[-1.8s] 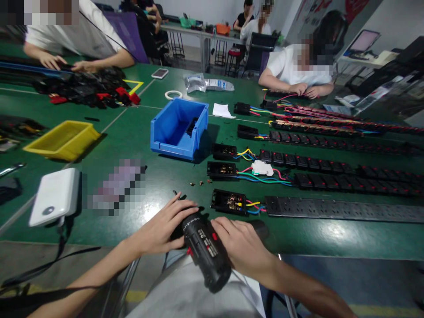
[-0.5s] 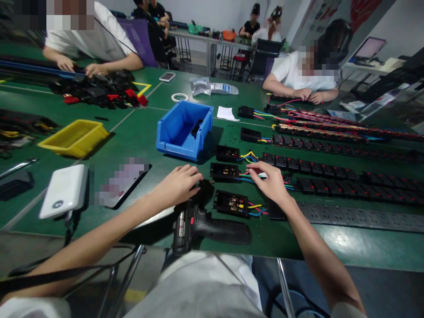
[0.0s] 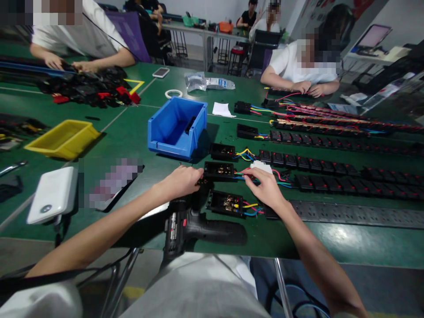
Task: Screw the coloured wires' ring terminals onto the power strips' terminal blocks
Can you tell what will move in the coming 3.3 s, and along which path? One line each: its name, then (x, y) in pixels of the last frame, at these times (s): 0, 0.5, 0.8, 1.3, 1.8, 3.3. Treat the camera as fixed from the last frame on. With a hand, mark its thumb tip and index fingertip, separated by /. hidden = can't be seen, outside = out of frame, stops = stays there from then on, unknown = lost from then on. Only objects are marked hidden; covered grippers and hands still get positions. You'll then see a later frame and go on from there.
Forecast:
black cordless drill: (189, 226) (189, 226) (189, 226) (189, 226) (189, 226) (227, 230)
left hand: (197, 184)/(199, 180) (208, 180)/(201, 178) (200, 185)/(199, 184) (198, 192)/(201, 193) (203, 190)/(203, 191) (182, 229)/(204, 194)

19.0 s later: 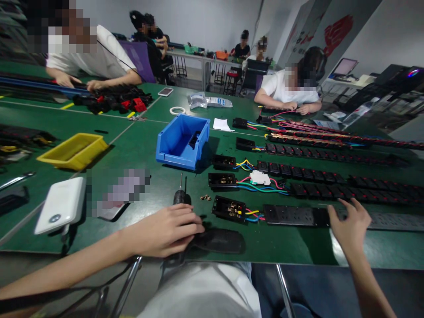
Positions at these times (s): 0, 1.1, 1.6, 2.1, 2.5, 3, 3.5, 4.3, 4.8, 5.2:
grey-faced power strip with terminal block: (328, 217) (327, 196) (327, 191) (329, 196) (319, 199) stops
black socket strip with yellow and blue wires: (311, 176) (311, 176) (311, 176) (311, 176) (311, 176) (311, 176) (311, 176) (310, 168) (305, 160) (304, 153)
left hand: (191, 236)/(206, 231) (238, 202)/(249, 188) (238, 196)/(249, 182) (240, 203)/(250, 191) (238, 209)/(249, 194) (239, 209)/(248, 194) (238, 207)/(247, 193) (229, 160)/(232, 150) (231, 154)/(232, 153) (235, 148)/(233, 152)
right hand: (331, 207)/(339, 199) (346, 193)/(349, 186) unknown

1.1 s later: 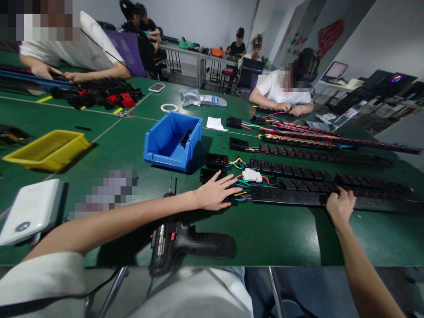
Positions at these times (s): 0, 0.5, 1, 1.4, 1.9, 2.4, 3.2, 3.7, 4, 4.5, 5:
black socket strip with yellow and blue wires: (301, 172) (301, 172) (301, 172) (301, 172) (301, 172) (301, 172) (302, 171) (298, 163) (296, 156) stops
left hand: (230, 205)/(242, 190) (230, 199)/(242, 184) (232, 206)/(243, 193) (230, 213)/(241, 197) (230, 212)/(240, 196) (230, 210)/(240, 195) (221, 161)/(225, 151) (224, 155)/(225, 154) (228, 149)/(226, 153) (233, 153)/(230, 160) (233, 156)/(227, 159)

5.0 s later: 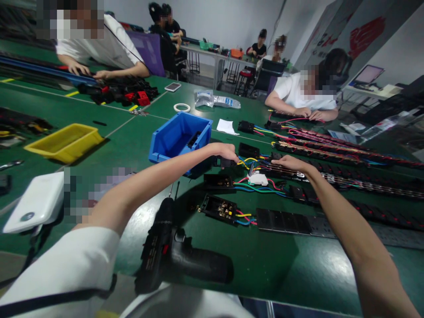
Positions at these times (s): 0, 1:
left hand: (240, 165)/(234, 167) (240, 165)/(239, 156)
right hand: (273, 162)/(287, 167) (285, 160)/(289, 167)

